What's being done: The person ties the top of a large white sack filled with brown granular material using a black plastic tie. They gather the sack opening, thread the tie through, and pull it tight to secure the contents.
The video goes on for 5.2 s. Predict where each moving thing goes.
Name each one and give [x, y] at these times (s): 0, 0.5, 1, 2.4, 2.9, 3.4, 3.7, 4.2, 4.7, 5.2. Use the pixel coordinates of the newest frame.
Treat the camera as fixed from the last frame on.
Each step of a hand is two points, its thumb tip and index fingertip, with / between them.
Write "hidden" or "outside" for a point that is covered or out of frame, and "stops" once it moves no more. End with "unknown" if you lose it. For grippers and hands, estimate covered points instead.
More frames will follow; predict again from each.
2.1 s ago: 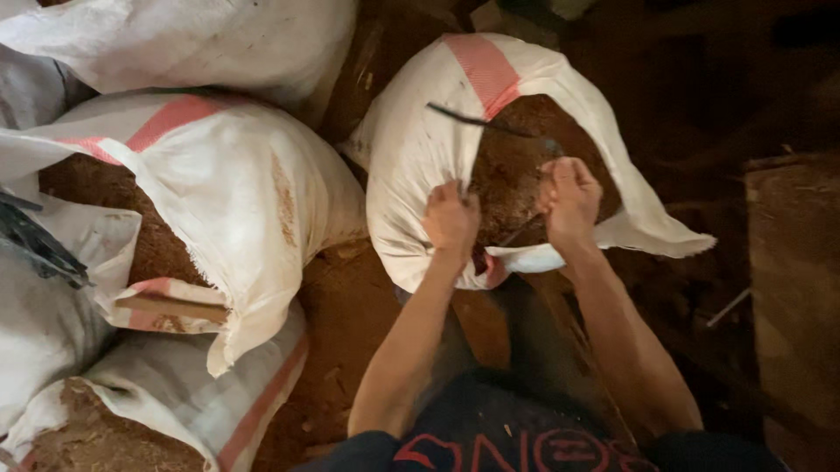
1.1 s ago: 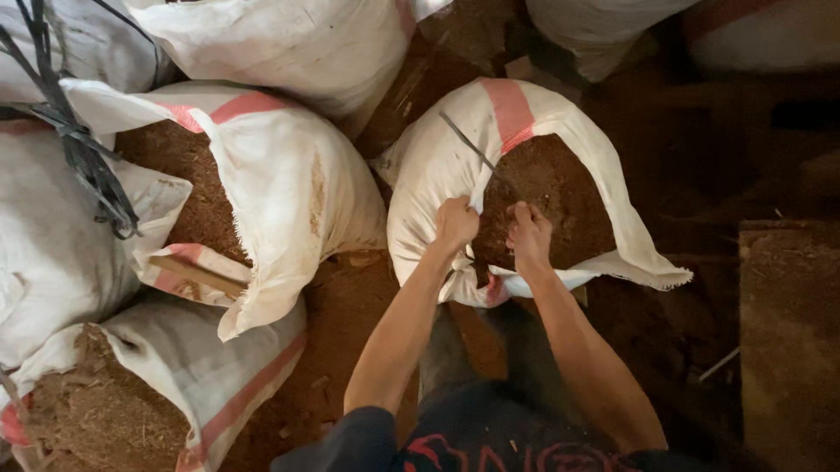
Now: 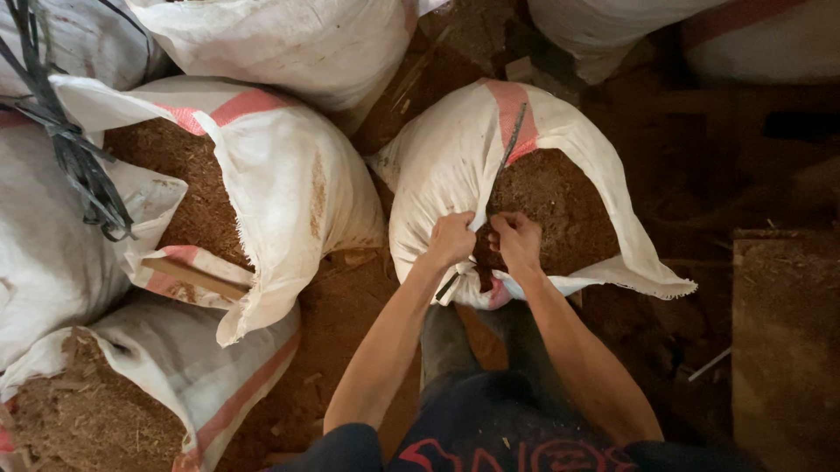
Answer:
white woven sack with red stripe: [508, 191] [505, 190] [503, 186] [510, 191] [512, 191] [508, 190] [511, 190] [508, 187] [505, 185] [495, 170]
black plastic tie: [501, 170] [503, 177] [514, 188] [510, 178] [511, 177] [513, 171] [513, 174] [508, 175] [473, 216] [497, 207]
left hand: [469, 231]/[474, 223] [471, 233]/[474, 217] [496, 243]/[488, 222] [470, 226]/[466, 216] [468, 220]/[468, 219] [474, 219]/[472, 228] [471, 219]/[477, 221] [474, 222]/[469, 220] [460, 218]/[460, 202] [507, 216]/[456, 159]
right hand: [495, 218]/[493, 219] [491, 214]/[486, 215] [496, 214]/[482, 221] [488, 220]/[486, 216] [486, 219]/[487, 214] [490, 222]/[490, 207] [490, 220]/[489, 202] [485, 221]/[483, 206] [501, 214]/[508, 203] [514, 178]/[508, 192]

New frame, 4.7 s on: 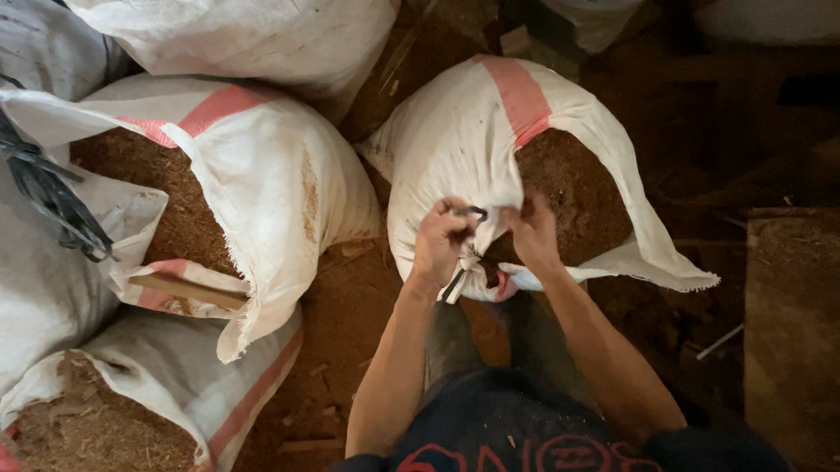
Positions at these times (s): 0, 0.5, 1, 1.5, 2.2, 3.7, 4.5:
white woven sack with red stripe: [509, 176] [499, 163] [515, 167] [513, 179] [530, 191] [534, 202] [522, 173]
black plastic tie: [478, 214] [502, 201] [470, 102] [562, 236] [572, 279] [544, 282] [525, 201]
left hand: [463, 217]/[463, 200] [514, 213]/[455, 155] [516, 280]/[492, 221] [499, 246]/[495, 222] [512, 256]/[497, 230] [520, 196]/[523, 172] [543, 168]/[522, 170]
right hand: [506, 206]/[513, 193] [519, 169]/[514, 184] [475, 104]/[479, 120] [571, 230]/[569, 255] [592, 277]/[583, 296] [564, 254]/[560, 265] [535, 182]/[536, 193]

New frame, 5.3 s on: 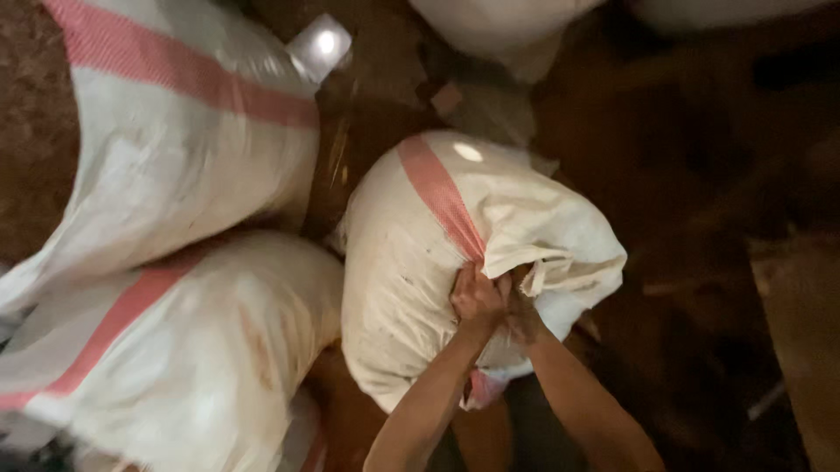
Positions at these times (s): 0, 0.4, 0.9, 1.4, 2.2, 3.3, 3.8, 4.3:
white woven sack with red stripe: [472, 262] [471, 262] [473, 282] [465, 303] [489, 286] [492, 288] [493, 295] [487, 297]
black plastic tie: [512, 282] [507, 264] [558, 353] [551, 381] [589, 414] [566, 366] [542, 369] [529, 362]
left hand: [505, 255]/[486, 246] [483, 237]/[474, 247] [473, 262]/[464, 265] [502, 366]/[444, 327] [533, 352]/[518, 314] [542, 370]/[518, 384] [540, 362]/[531, 365] [536, 369]/[530, 356]
right hand: [493, 243]/[501, 255] [510, 237]/[511, 253] [553, 323]/[552, 354] [576, 347]/[566, 382] [634, 389]/[613, 392] [567, 377]/[553, 374] [547, 374]/[545, 377] [529, 370]/[512, 366]

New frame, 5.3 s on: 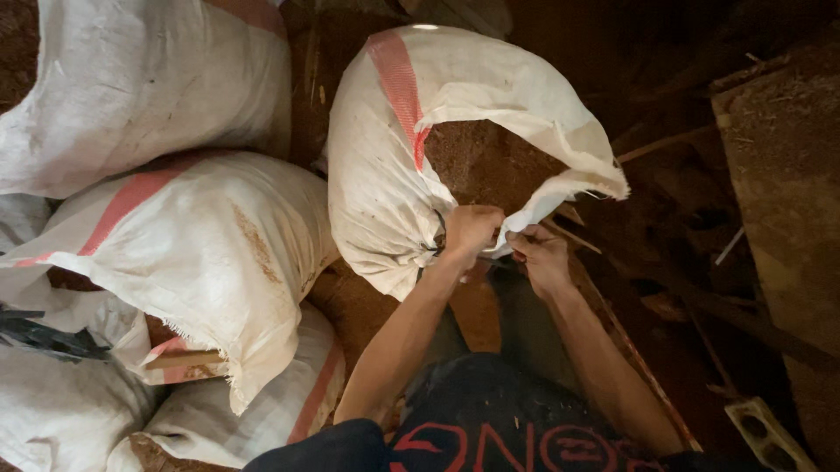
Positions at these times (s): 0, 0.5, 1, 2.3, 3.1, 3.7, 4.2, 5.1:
white woven sack with red stripe: [462, 157] [460, 154] [462, 158] [444, 142] [437, 146] [441, 146] [443, 154] [440, 154]
black plastic tie: [509, 241] [518, 229] [467, 175] [375, 107] [495, 75] [482, 90] [505, 138] [461, 139]
left hand: [499, 217]/[502, 223] [506, 219]/[494, 214] [462, 173]/[456, 169] [444, 192]/[412, 174] [463, 209]/[441, 192] [439, 165]/[394, 155] [426, 140]/[428, 149] [429, 151]/[437, 164]
right hand: [511, 234]/[511, 232] [513, 230]/[508, 224] [534, 231]/[541, 221] [381, 121]/[370, 133] [493, 95]/[498, 119] [483, 96]/[482, 121] [506, 145]/[499, 167] [461, 155]/[455, 152]

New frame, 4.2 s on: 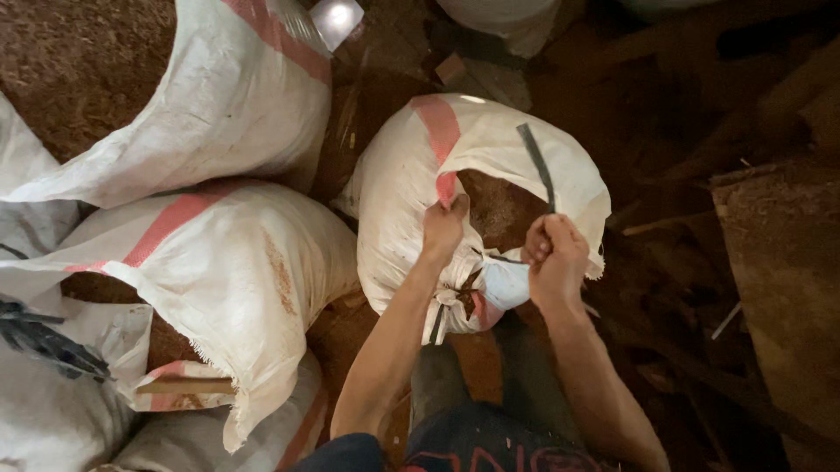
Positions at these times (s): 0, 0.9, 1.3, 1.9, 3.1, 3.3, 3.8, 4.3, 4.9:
white woven sack with red stripe: [478, 212] [477, 213] [477, 206] [473, 208] [465, 208] [473, 208] [480, 211] [463, 201] [464, 210]
black plastic tie: [550, 212] [499, 203] [490, 199] [479, 208] [507, 244] [494, 247] [481, 253] [478, 237] [471, 266]
left hand: [464, 198]/[461, 205] [467, 208]/[470, 220] [469, 211]/[471, 219] [471, 229]/[468, 224] [469, 205]/[455, 200] [461, 204]/[459, 204] [464, 222]/[460, 222] [472, 234]/[470, 221] [448, 211]/[452, 211]
right hand: [550, 218]/[542, 235] [499, 217]/[491, 213] [489, 209]/[486, 208] [481, 208]/[483, 209] [506, 214]/[503, 216] [495, 215]/[495, 216] [467, 211]/[461, 213] [473, 209]/[459, 214] [466, 226]/[461, 213]

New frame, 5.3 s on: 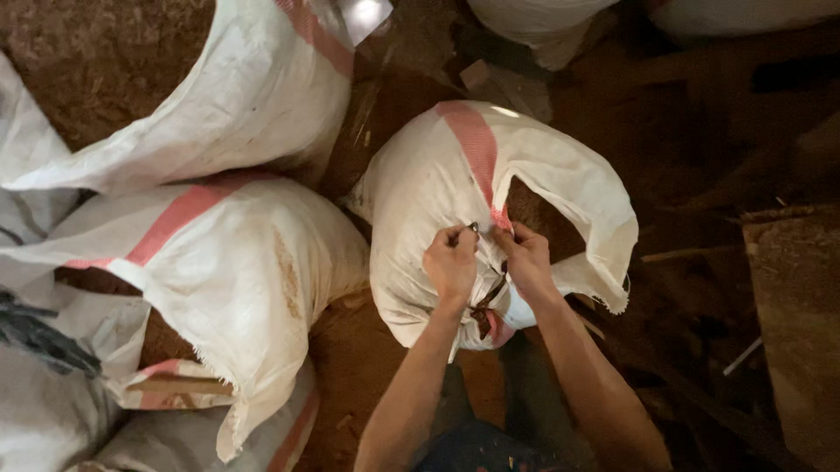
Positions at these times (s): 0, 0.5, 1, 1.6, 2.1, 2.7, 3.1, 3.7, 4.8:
white woven sack with red stripe: [499, 223] [509, 229] [504, 217] [500, 202] [502, 210] [505, 224] [504, 223] [505, 248] [548, 231]
black plastic tie: [475, 229] [501, 227] [529, 171] [487, 185] [511, 170] [494, 159] [572, 297] [558, 316] [590, 298]
left hand: [467, 229]/[467, 229] [486, 221]/[481, 213] [547, 268]/[498, 211] [501, 194]/[499, 192] [540, 277]/[499, 225] [525, 264]/[511, 246] [522, 261]/[510, 247] [548, 172]/[560, 144] [551, 188]/[533, 171]
right hand: [494, 230]/[490, 228] [502, 243]/[506, 232] [534, 153]/[524, 165] [522, 193]/[513, 175] [522, 175]/[521, 204] [503, 168]/[502, 195] [606, 294]/[606, 322] [598, 320]/[580, 330] [633, 294]/[629, 308]

